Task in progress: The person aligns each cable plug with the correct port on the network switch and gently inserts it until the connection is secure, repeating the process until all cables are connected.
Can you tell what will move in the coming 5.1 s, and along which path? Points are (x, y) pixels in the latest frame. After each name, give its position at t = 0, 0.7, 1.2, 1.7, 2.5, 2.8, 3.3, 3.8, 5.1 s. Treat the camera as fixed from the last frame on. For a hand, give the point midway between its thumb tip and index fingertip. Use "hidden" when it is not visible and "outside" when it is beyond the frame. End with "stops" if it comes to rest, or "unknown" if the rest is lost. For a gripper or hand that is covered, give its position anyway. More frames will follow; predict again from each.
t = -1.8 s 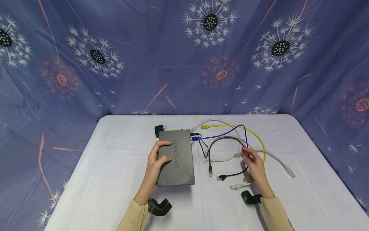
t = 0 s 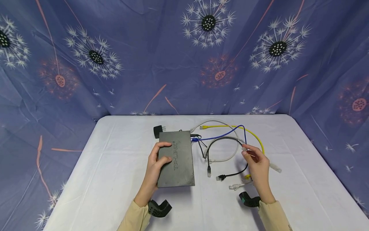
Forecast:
short gray ethernet cable: (270, 164) (237, 160) (227, 165) (223, 163) (244, 164) (241, 161) (241, 157) (238, 153) (239, 152)
right hand: (247, 149) (243, 148) (232, 150) (223, 150) (210, 150) (207, 148) stops

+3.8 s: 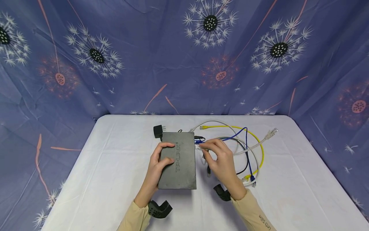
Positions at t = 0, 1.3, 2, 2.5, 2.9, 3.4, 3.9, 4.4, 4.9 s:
short gray ethernet cable: (239, 153) (239, 152) (238, 153) (238, 153) (235, 151) (232, 148) (229, 142) (227, 148) (227, 148)
right hand: (205, 148) (206, 150) (207, 151) (207, 150) (205, 149) (204, 147) (215, 147) (229, 150) (241, 155)

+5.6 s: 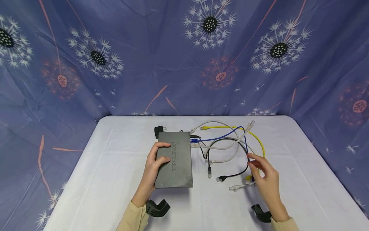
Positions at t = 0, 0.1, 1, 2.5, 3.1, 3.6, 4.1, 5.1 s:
right hand: (254, 161) (255, 162) (260, 170) (241, 187) (244, 184) (247, 179) (254, 169) (249, 159)

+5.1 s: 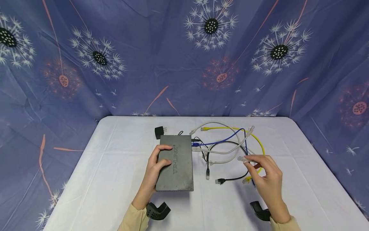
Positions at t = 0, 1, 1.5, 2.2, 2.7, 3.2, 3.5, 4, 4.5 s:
long light gray ethernet cable: (249, 150) (233, 144) (227, 142) (240, 151) (242, 153) (244, 156) stops
right hand: (250, 160) (228, 154) (222, 151) (209, 153) (208, 154) (209, 154) (207, 155) stops

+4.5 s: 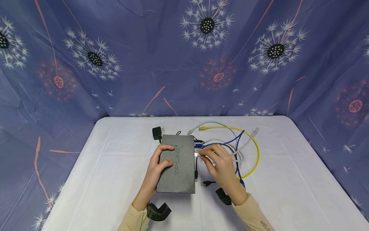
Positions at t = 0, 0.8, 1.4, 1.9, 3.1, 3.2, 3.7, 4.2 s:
right hand: (203, 154) (203, 153) (203, 153) (201, 152) (218, 154) (220, 155) (224, 159) (222, 165)

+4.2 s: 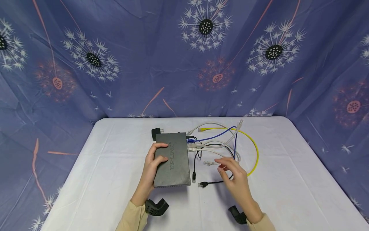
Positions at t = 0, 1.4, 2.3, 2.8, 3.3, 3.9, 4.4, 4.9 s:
right hand: (221, 165) (214, 183) (212, 187) (214, 187) (216, 182) (217, 180) (219, 174) (220, 170)

